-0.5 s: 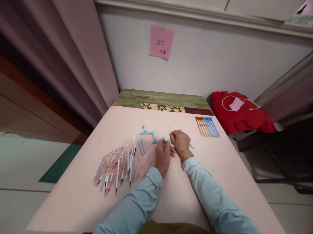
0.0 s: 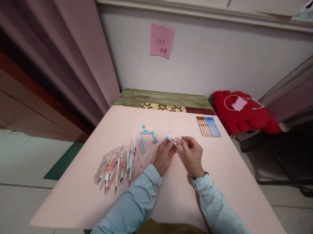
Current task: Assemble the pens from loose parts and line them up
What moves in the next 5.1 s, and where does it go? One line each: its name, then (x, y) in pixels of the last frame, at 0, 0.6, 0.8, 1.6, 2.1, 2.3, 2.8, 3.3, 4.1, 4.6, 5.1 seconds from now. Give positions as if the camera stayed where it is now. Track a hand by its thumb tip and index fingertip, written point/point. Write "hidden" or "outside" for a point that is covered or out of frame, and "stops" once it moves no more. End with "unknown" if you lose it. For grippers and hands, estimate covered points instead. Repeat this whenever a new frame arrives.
right hand: (182, 140)/(182, 139) (182, 141)/(181, 141) (180, 142)/(178, 142) (176, 143)/(175, 143) (182, 136)/(180, 136) (175, 130)/(175, 131) (169, 129)/(170, 130) (171, 130)/(171, 132) (170, 130)/(170, 130) (183, 128)/(181, 127) (179, 142)/(178, 143)

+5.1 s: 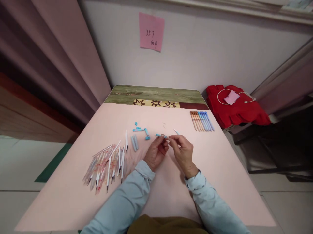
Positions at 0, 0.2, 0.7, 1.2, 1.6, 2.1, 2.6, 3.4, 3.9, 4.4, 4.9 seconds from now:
right hand: (171, 139)/(170, 139) (170, 139)/(168, 140) (176, 137)/(174, 134) (182, 138)/(183, 137) (173, 141)/(172, 137) (176, 130)/(175, 129) (168, 127)/(168, 128) (169, 140)/(168, 140) (172, 140)/(172, 143) (177, 138)/(178, 137) (182, 137)/(182, 137)

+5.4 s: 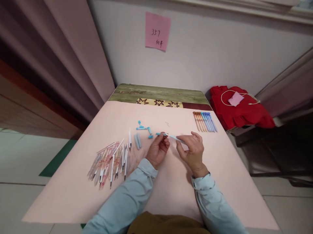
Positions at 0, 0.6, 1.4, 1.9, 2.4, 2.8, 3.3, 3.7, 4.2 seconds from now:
pale blue lower pen barrel with refill: (175, 138) (174, 139) (177, 141) (171, 140) (169, 140) (171, 141) stops
left hand: (163, 134)/(164, 134) (166, 135)/(164, 135) (167, 135)/(166, 135) (166, 135)/(166, 135) (164, 133)/(164, 133) (165, 134)/(165, 134) (166, 134)/(166, 135) (166, 134)/(168, 137) (169, 135)/(169, 138)
right hand: (179, 141)/(177, 139) (177, 140)/(175, 139) (175, 142)/(178, 137) (176, 140)/(174, 149) (172, 143)/(173, 146) (171, 143)/(174, 144) (170, 143)/(173, 147) (173, 143)/(169, 150) (169, 148)/(169, 148)

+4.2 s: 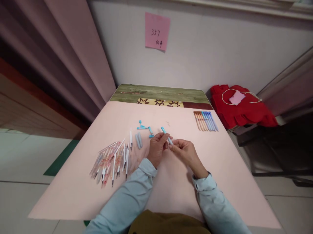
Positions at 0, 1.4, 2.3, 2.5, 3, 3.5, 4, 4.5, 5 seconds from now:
blue-topped upper pen barrel: (164, 132) (171, 131) (166, 133) (166, 133) (159, 134) (160, 135) (160, 133) (159, 133) (163, 133)
small blue pen cap: (151, 136) (151, 136) (151, 136) (148, 136) (145, 127) (149, 127) (152, 129) (154, 129) (159, 128)
left hand: (169, 134)/(169, 138) (179, 168)/(180, 170) (150, 138)/(152, 137) (148, 138)/(149, 137) (146, 129)/(146, 128) (152, 127)/(152, 126) (154, 129)/(154, 127) (155, 129)/(157, 128) (161, 130)/(162, 125)
right hand: (169, 146)/(170, 147) (171, 139)/(170, 141) (169, 141)/(166, 144) (169, 141)/(167, 144) (167, 142)/(165, 140) (168, 143)/(166, 141) (168, 143)/(166, 141) (166, 145)/(163, 144) (165, 147)/(167, 148)

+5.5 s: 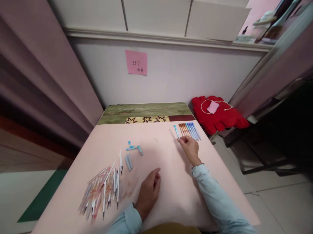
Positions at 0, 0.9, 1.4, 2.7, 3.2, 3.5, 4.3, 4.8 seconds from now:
pale blue lower pen barrel: (130, 162) (130, 162) (130, 162) (131, 162) (147, 161) (153, 158) (151, 158) (150, 161)
white pen refill: (121, 161) (121, 161) (121, 161) (121, 161) (121, 161) (121, 161) (124, 153) (138, 150)
left hand: (159, 178)/(161, 169) (160, 179)/(163, 173) (160, 181)/(164, 175) (132, 162)/(128, 167) (150, 162)/(150, 165) (126, 150)/(124, 153) (123, 145)/(122, 149) (133, 139)/(132, 142)
right hand: (179, 139)/(180, 141) (181, 133)/(182, 134) (172, 136)/(174, 137) (157, 158)/(157, 160) (151, 167)/(150, 165) (154, 163)/(154, 163) (154, 163)/(154, 164) (154, 165)/(153, 165)

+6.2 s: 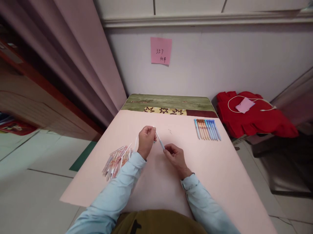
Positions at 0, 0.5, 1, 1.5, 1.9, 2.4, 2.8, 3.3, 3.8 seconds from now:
pale blue lower pen barrel: (162, 146) (167, 143) (185, 137) (183, 139) (182, 139) (183, 140) stops
white pen refill: (158, 135) (165, 137) (183, 133) (178, 135) stops
blue-topped upper pen barrel: (147, 135) (147, 135) (147, 135) (147, 135) (147, 135) (147, 135) (147, 134) (164, 141) (165, 140)
left hand: (156, 128)/(155, 131) (162, 135)/(160, 136) (144, 130)/(143, 131) (135, 133)/(133, 134) (137, 136)/(136, 137) (143, 137)/(144, 136) (144, 137)/(145, 137) (164, 142)/(163, 141) (166, 142)/(164, 141)
right hand: (164, 150)/(164, 151) (168, 147)/(168, 146) (186, 140)/(185, 140) (188, 142)/(186, 142) (187, 143)/(186, 141) (186, 142)/(185, 140) (186, 140)/(185, 138) (170, 145)/(167, 143) (171, 143)/(169, 141)

